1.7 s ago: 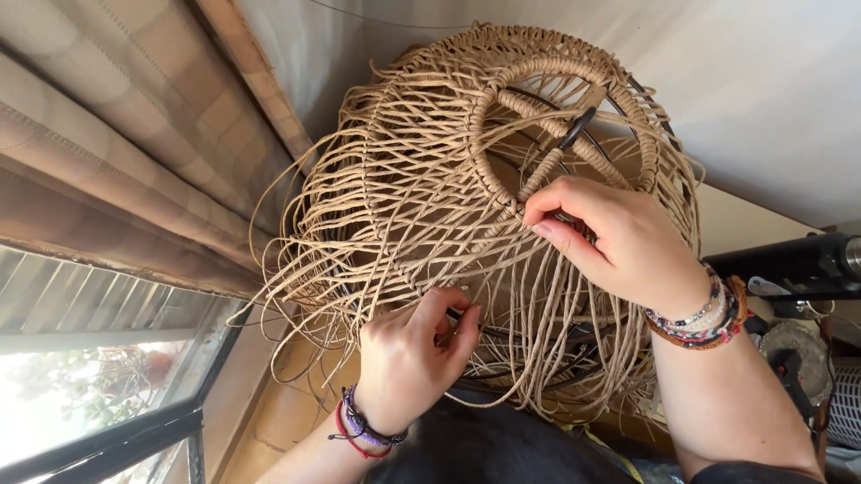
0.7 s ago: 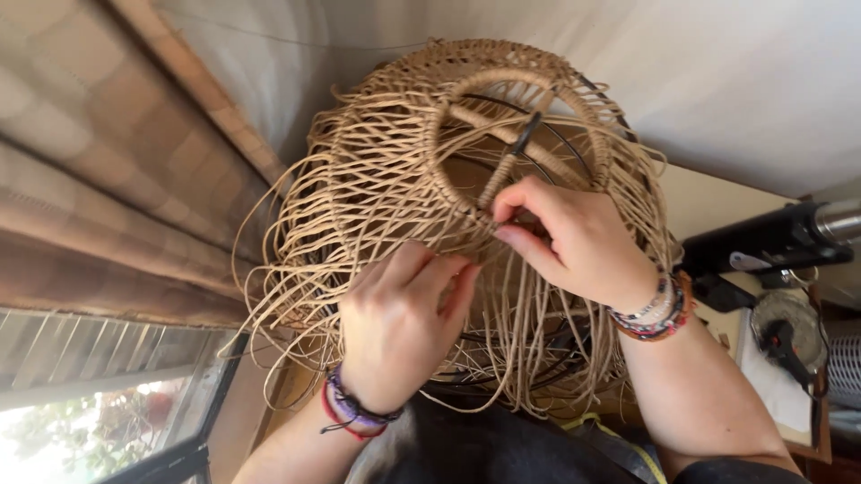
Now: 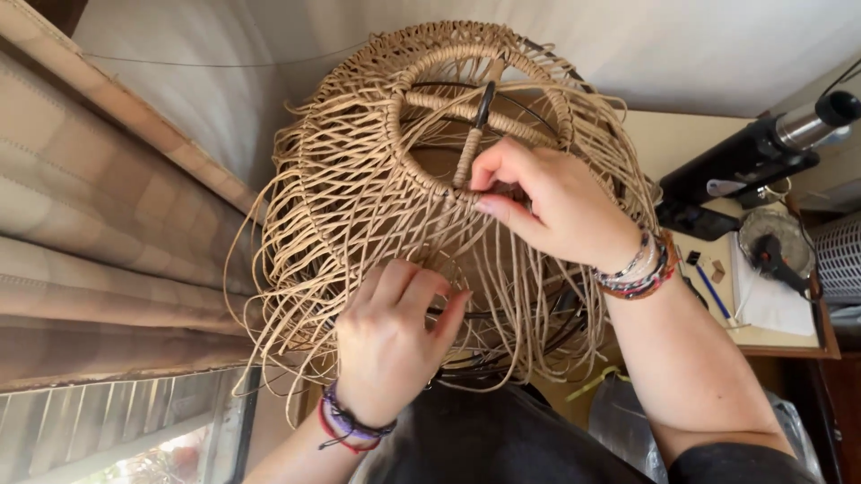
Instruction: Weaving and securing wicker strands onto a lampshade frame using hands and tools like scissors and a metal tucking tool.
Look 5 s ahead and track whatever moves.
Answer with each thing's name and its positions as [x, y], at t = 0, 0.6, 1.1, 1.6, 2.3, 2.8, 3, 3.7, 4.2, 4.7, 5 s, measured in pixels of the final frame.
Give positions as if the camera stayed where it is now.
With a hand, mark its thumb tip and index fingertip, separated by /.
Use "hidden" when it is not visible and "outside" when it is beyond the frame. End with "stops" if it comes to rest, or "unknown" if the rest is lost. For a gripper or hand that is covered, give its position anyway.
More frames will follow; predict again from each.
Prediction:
long wicker strand: hidden hidden hidden hidden [444, 375] [384, 356] [360, 349] hidden hidden [458, 454] [499, 463]
left hand: [467, 287]/[439, 295] [449, 291]/[429, 307] [447, 288]/[428, 312] [431, 320]/[420, 300] [388, 424]/[429, 446] [423, 372]/[455, 362] [462, 405]/[478, 361] [462, 408]/[436, 445] [471, 441]/[463, 461] [343, 329]/[386, 312] [446, 370]/[456, 418]
right hand: [481, 202]/[479, 183] [483, 201]/[480, 185] [478, 201]/[477, 202] [480, 200]/[479, 192] [465, 345]/[472, 331] [402, 478]/[396, 402] [433, 393]/[411, 364] [434, 433]/[410, 427] [422, 435]/[398, 364] [517, 376]/[508, 377] [564, 343]/[555, 320]

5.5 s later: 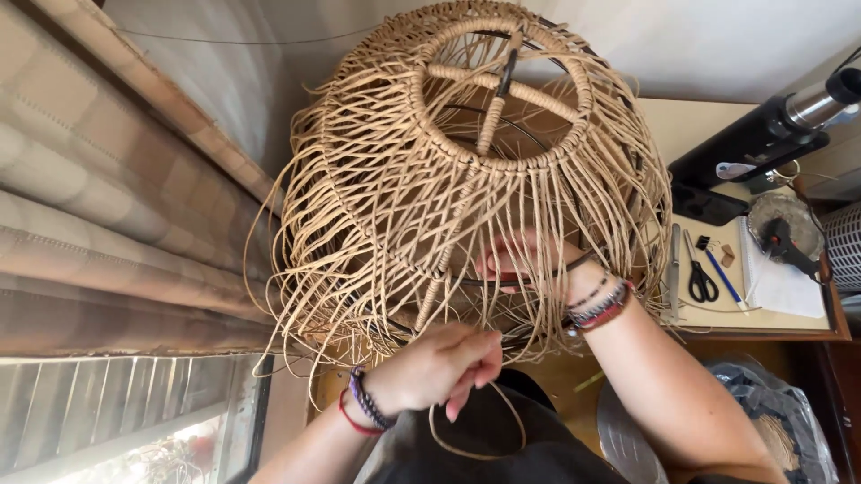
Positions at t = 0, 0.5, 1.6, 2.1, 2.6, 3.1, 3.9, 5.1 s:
long wicker strand: [518, 428] [495, 300] [480, 330] [483, 330] [484, 326] stops
left hand: [497, 328]/[479, 387] [512, 307]/[498, 370] [461, 190]/[464, 184] [465, 192]/[469, 186] [469, 191]/[471, 185] [472, 192]/[474, 184] [496, 188]/[490, 166] [455, 194]/[478, 156]
right hand: [522, 273]/[491, 246] [495, 256]/[487, 262] [519, 248]/[501, 254] [525, 253]/[508, 251] [504, 233]/[485, 223] [494, 237]/[477, 216] [532, 206]/[499, 183] [528, 166]/[499, 160]

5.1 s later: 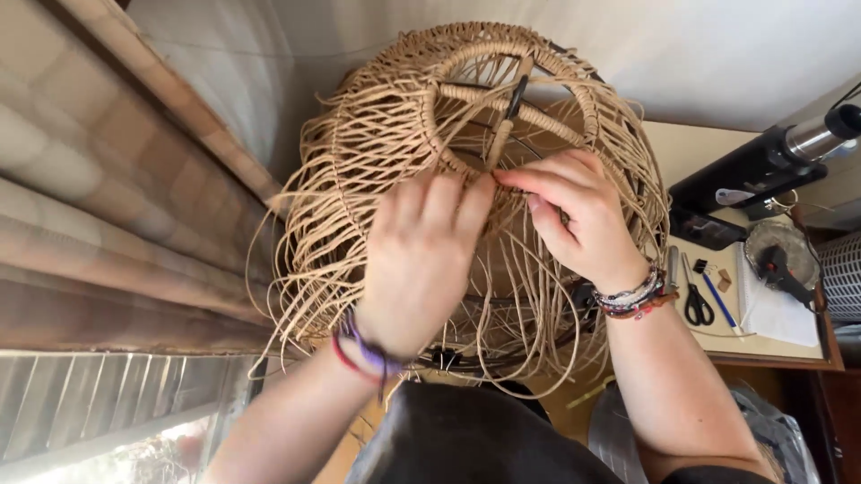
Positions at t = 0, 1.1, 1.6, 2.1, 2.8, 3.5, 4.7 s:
long wicker strand: [484, 343] [390, 151] [287, 189] [444, 106] [309, 280] [305, 243] [295, 273]
left hand: [459, 213]/[484, 177] [276, 89]/[264, 103] [450, 179]/[449, 163] [411, 25]/[392, 30] [476, 238]/[486, 217] [461, 218]/[484, 210] [464, 214]/[477, 199]
right hand: [531, 189]/[504, 181] [536, 186]/[505, 178] [538, 189]/[503, 182] [538, 191]/[505, 184] [542, 191]/[502, 181] [542, 193]/[500, 177] [492, 215]/[496, 183]

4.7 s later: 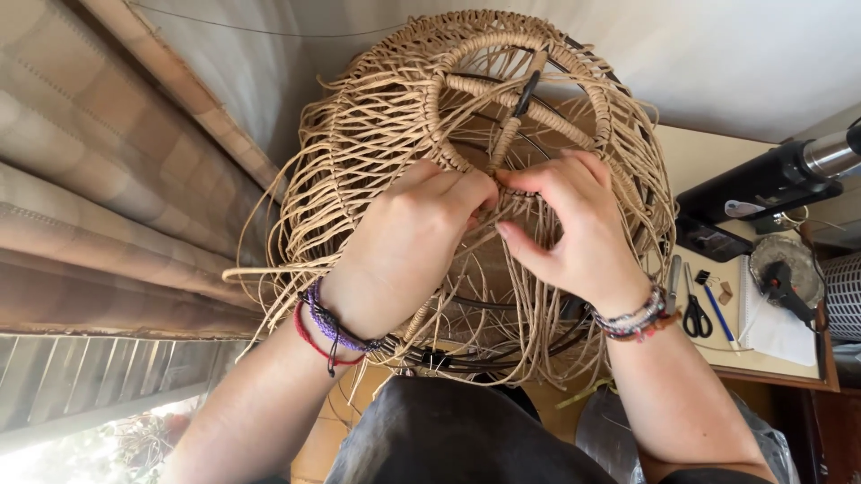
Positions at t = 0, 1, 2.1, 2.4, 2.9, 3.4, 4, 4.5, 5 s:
woven wicker lampshade: [480, 198] [480, 203] [479, 207] [482, 210] [483, 216] [487, 218] [485, 215] [488, 220] [489, 225]
long wicker strand: [289, 270] [289, 229] [297, 231] [301, 245] [303, 243] [346, 163] [379, 108] [434, 109] [493, 258]
left hand: [470, 218]/[486, 204] [463, 217]/[476, 225] [501, 231]/[490, 221] [502, 214]/[499, 215] [512, 224]/[530, 220] [494, 242]/[518, 215] [508, 263]/[493, 231] [496, 330]/[503, 288] [420, 436]/[447, 451]
right hand: [499, 220]/[506, 187] [506, 222]/[515, 192] [521, 223]/[513, 188] [527, 212]/[511, 195] [531, 208]/[504, 190] [530, 206]/[508, 191] [529, 203]/[510, 189] [531, 206]/[515, 192] [535, 207]/[521, 196]

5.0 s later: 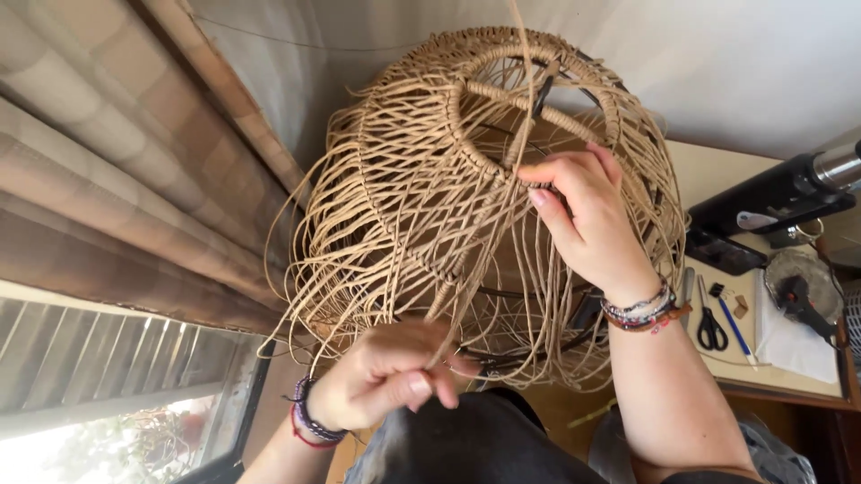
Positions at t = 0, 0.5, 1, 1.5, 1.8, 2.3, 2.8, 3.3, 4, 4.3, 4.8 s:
long wicker strand: [495, 235] [427, 262] [463, 330] [430, 356] hidden hidden hidden hidden hidden hidden hidden
left hand: [424, 378]/[449, 405] [322, 353]/[332, 346] [451, 264]/[437, 249] [327, 344]/[332, 306] [493, 304]/[481, 268] [430, 291]/[448, 267] [419, 302]/[462, 265] [421, 316]/[463, 265] [431, 311]/[467, 265] [440, 309]/[468, 263] [496, 264]/[493, 233]
right hand: [535, 190]/[522, 182] [533, 188]/[518, 177] [532, 187]/[522, 181] [532, 188]/[518, 176] [530, 184]/[514, 173] [515, 184]/[507, 184] [512, 179]/[531, 209] [509, 181]/[535, 213] [510, 181]/[529, 211] [508, 182]/[525, 210] [510, 183]/[532, 210]

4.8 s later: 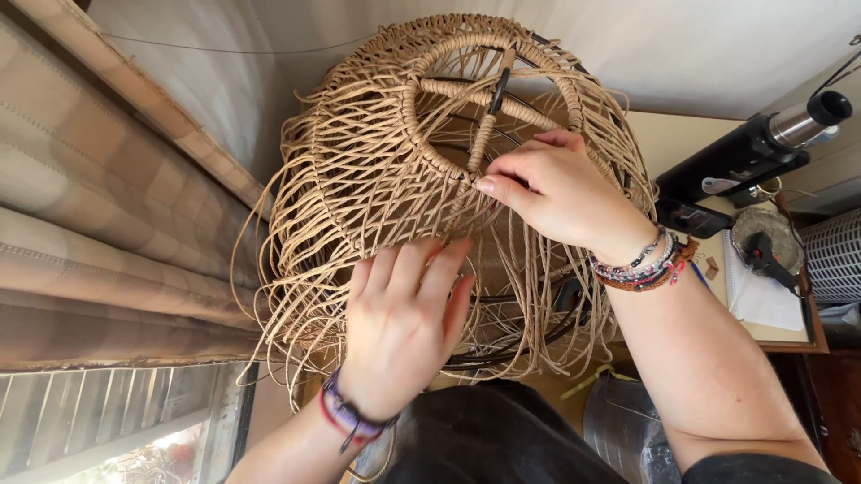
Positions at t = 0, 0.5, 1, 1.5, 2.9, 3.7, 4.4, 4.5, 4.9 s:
long wicker strand: hidden hidden hidden hidden [483, 434] [671, 415] [585, 330] [611, 318] [568, 403]
left hand: [472, 273]/[466, 241] [492, 292]/[460, 292] [481, 332]/[468, 341] [469, 327]/[477, 292] [487, 326]/[485, 336] [489, 345]/[511, 355] [457, 301]/[466, 267] [450, 307]/[471, 290] [466, 308]/[480, 295]
right hand: [479, 183]/[505, 208] [494, 186]/[480, 172] [497, 342]/[485, 319] [486, 261]/[466, 262] [495, 434]/[490, 365] [535, 365]/[496, 365] [548, 435]/[541, 445] [609, 404]/[596, 407] [519, 376]/[501, 354]

